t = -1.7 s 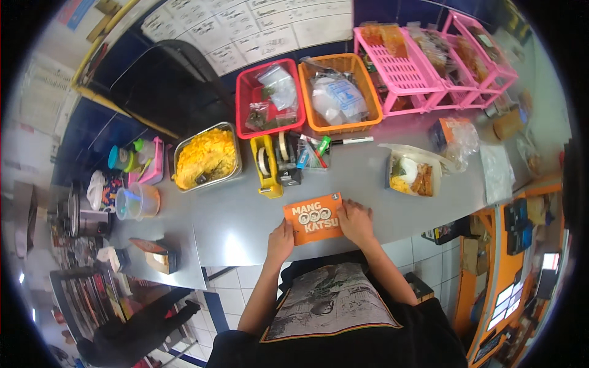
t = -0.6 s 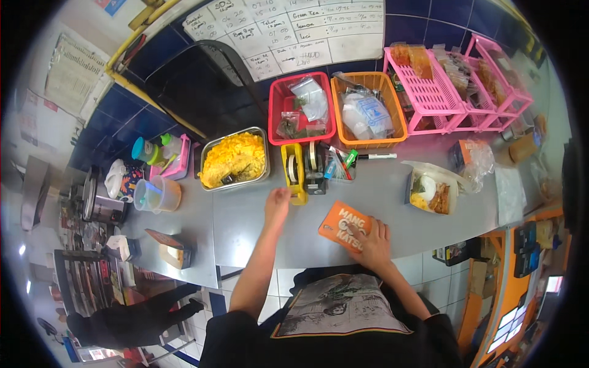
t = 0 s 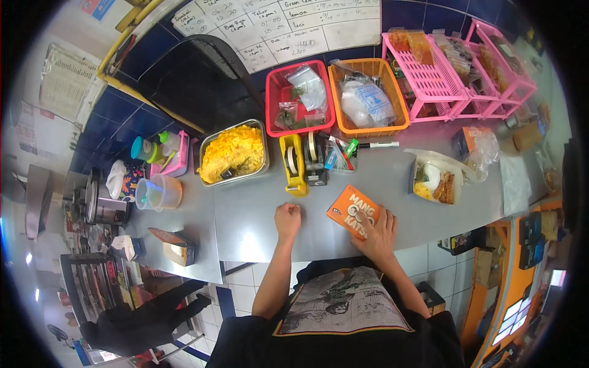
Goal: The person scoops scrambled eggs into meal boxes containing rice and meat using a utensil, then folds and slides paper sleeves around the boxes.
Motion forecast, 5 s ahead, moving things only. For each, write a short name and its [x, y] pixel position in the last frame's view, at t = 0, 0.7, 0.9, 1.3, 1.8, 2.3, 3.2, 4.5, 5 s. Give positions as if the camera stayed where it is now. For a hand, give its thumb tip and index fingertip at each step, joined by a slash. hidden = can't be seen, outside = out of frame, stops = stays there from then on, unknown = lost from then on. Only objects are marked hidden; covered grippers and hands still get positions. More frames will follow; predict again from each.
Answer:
orange Mang Katsu meal box: [355, 212] [354, 212] [354, 212] [360, 218] [398, 170] [427, 158] stops
orange Mang Katsu meal box: [435, 180] [435, 180] [435, 180] [435, 180] [442, 218] [378, 223] [358, 210] [358, 215] [353, 215]
left hand: [298, 206]/[295, 208] [347, 231]/[341, 233] [344, 227]/[338, 225] [352, 231]/[340, 219] [399, 189]/[379, 167] [333, 210]/[337, 201] [326, 215]/[323, 202] [336, 235]/[344, 204] [288, 180]/[294, 182]
right hand: [358, 237]/[362, 213] [358, 234]/[362, 210] [358, 235]/[362, 211] [442, 207]/[449, 204] [457, 240]/[456, 233] [404, 238]/[406, 230] [392, 223]/[386, 203] [373, 237]/[354, 216] [365, 235]/[352, 215]

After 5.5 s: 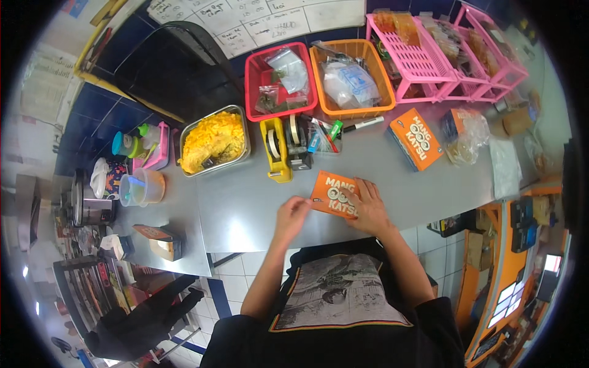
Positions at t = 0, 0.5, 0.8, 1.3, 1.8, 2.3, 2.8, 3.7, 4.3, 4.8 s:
orange Mang Katsu meal box: [338, 195] [336, 196] [341, 196] [400, 157] [420, 129] [426, 136] stops
orange Mang Katsu meal box: [163, 246] [163, 246] [163, 246] [163, 246] [163, 246] [163, 246] [158, 244] [236, 214] [302, 208] [308, 210]
left hand: [307, 200]/[305, 205] [340, 217]/[335, 220] [338, 214]/[332, 211] [336, 214]/[326, 221] [334, 209]/[325, 215] [207, 235]/[209, 239] [183, 238]/[180, 239] [216, 212]/[219, 213] [270, 222]/[274, 223] [287, 263]/[289, 261]
right hand: [350, 218]/[344, 188] [350, 218]/[343, 188] [352, 218]/[345, 188] [394, 183]/[403, 149] [414, 141]/[421, 121] [385, 220]/[387, 210] [382, 230]/[385, 227] [381, 262]/[381, 266] [465, 131]/[464, 139] [467, 61]/[472, 56]

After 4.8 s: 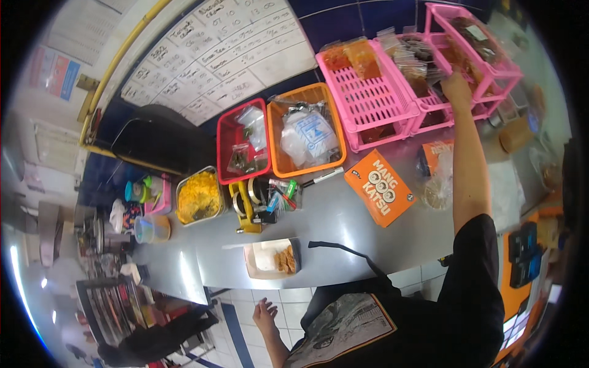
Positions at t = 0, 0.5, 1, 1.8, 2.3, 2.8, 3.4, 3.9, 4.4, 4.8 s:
black scoop: [197, 216] [197, 216] [197, 216] [197, 216] [197, 216] [197, 216] [197, 216] [202, 214] [195, 215] [184, 210]
brown sauce packet: hidden hidden [347, 236] [271, 247] stops
small clear packet of green seasoning: hidden hidden hidden hidden [275, 152] [258, 245] [255, 251] stops
left hand: [260, 302]/[266, 299] [371, 254]/[364, 245] [304, 241]/[317, 237] [227, 268]/[230, 266] [234, 255]/[233, 258] [230, 253]/[230, 258] [227, 252]/[228, 256] [202, 254]/[205, 259] stops
right hand: [444, 76]/[451, 67] [460, 74]/[465, 64] [364, 214]/[358, 209] [235, 227]/[232, 220] [271, 163]/[270, 159] [254, 242]/[257, 232] [257, 258]/[264, 256] [216, 208]/[219, 205] [208, 211]/[210, 208] [201, 215]/[197, 211]

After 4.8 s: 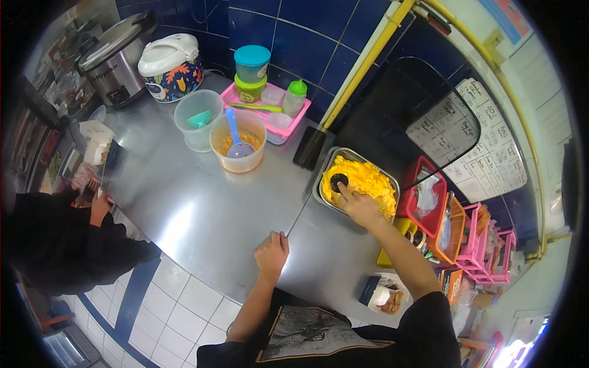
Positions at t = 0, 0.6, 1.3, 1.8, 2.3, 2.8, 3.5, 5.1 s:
black scoop: [339, 182] [343, 200] [355, 211] [362, 215] [426, 243] [416, 315] [374, 300] [351, 210]
left hand: [281, 234]/[277, 243] [281, 234]/[276, 241] [279, 234]/[274, 240] [278, 234]/[272, 240] [320, 264]/[313, 263] [361, 307]/[360, 291] [346, 277]/[346, 272] [380, 280]/[376, 273]
right hand: [348, 205]/[344, 196] [352, 211]/[352, 209] [361, 223]/[364, 223] [370, 215]/[371, 218] [428, 252]/[426, 257] [411, 326]/[408, 331] [363, 316]/[364, 318] [399, 293]/[393, 295]

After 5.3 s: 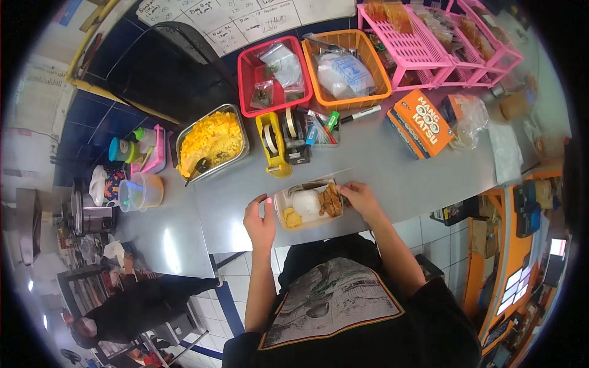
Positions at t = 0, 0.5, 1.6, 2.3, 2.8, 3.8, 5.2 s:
orange Mang Katsu meal box: [308, 204] [304, 205] [297, 198] [298, 208] [351, 200] [338, 190] [398, 159]
left hand: [268, 199]/[264, 195] [274, 204]/[270, 194] [265, 197]/[274, 198] [287, 228]/[290, 193] [290, 184]/[281, 176] [338, 208]/[339, 214] [368, 182]/[362, 182]
right hand: [337, 185]/[340, 192] [336, 198]/[329, 170] [317, 192]/[322, 187] [310, 227]/[290, 201] [353, 226]/[345, 200] [343, 213]/[340, 187] [467, 59]/[470, 62]

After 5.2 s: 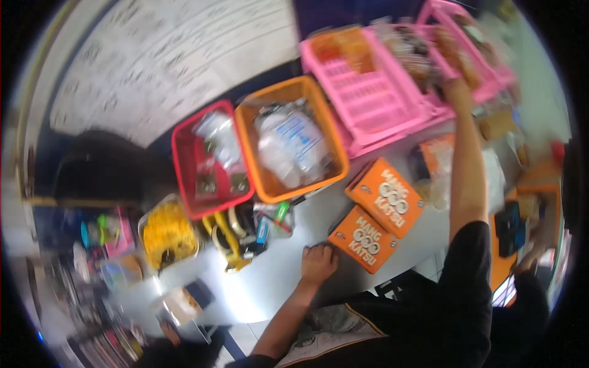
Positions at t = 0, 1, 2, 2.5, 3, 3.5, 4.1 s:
black scoop: [167, 257] [167, 257] [167, 257] [175, 245] [183, 234] [175, 238] [171, 229]
left hand: [336, 250]/[330, 252] [212, 318]/[224, 309] [182, 309]/[184, 307] stops
right hand: [451, 81]/[454, 85] [222, 163]/[220, 156] [163, 263]/[162, 258] [175, 259]/[172, 255] [190, 243]/[188, 239] [186, 247]/[183, 245] [187, 241]/[183, 240]

